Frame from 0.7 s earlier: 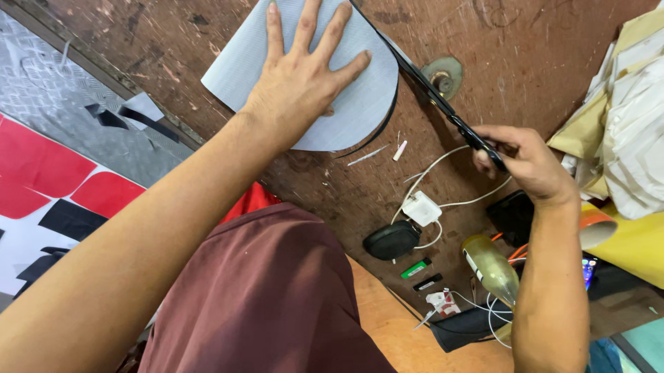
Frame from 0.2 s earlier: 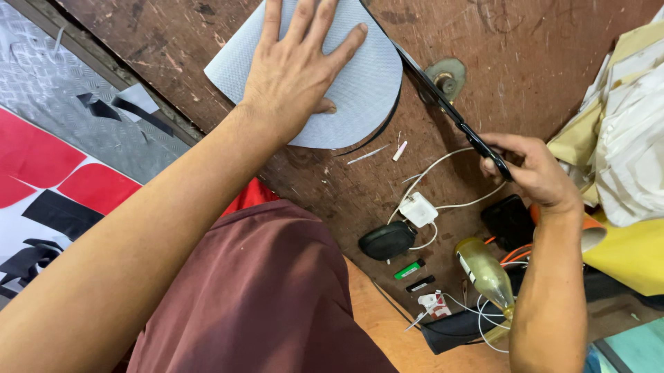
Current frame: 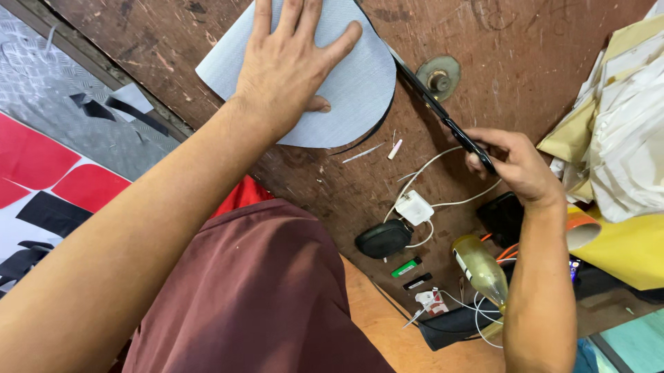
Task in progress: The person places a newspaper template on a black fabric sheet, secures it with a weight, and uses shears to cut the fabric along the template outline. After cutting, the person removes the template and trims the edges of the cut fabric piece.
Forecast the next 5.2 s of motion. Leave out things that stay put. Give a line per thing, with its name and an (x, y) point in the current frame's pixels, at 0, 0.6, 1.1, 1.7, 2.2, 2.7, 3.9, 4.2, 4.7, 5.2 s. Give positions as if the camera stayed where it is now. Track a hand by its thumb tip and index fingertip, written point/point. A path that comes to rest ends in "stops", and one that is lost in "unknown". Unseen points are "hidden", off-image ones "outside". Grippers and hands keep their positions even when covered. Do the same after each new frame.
black shears: (428, 97) (430, 96) (434, 93) (429, 88) (421, 84) (409, 75) (391, 55) (392, 60) (496, 49) (520, 81)
folded fabric piece with pale blue-grey backing: (312, 70) (312, 72) (312, 73) (312, 73) (310, 68) (309, 65) (310, 56) (310, 55) (310, 60) (310, 47)
left hand: (319, 107)/(356, 22) (320, 108)/(359, 24) (321, 105)/(350, 6) (321, 108)/outside (328, 93)/outside (315, 63)/outside (315, 70)/outside (314, 69)/outside (315, 73)/(334, 12) (340, 140)/(353, 94)
right hand: (475, 160)/(461, 140) (477, 157)/(460, 138) (477, 155)/(462, 134) (471, 144)/(453, 123) (461, 145)/(442, 125) (443, 139)/(428, 119) (414, 126)/(408, 102) (409, 125)/(404, 102) (469, 123)/(469, 107) (471, 136)/(497, 126)

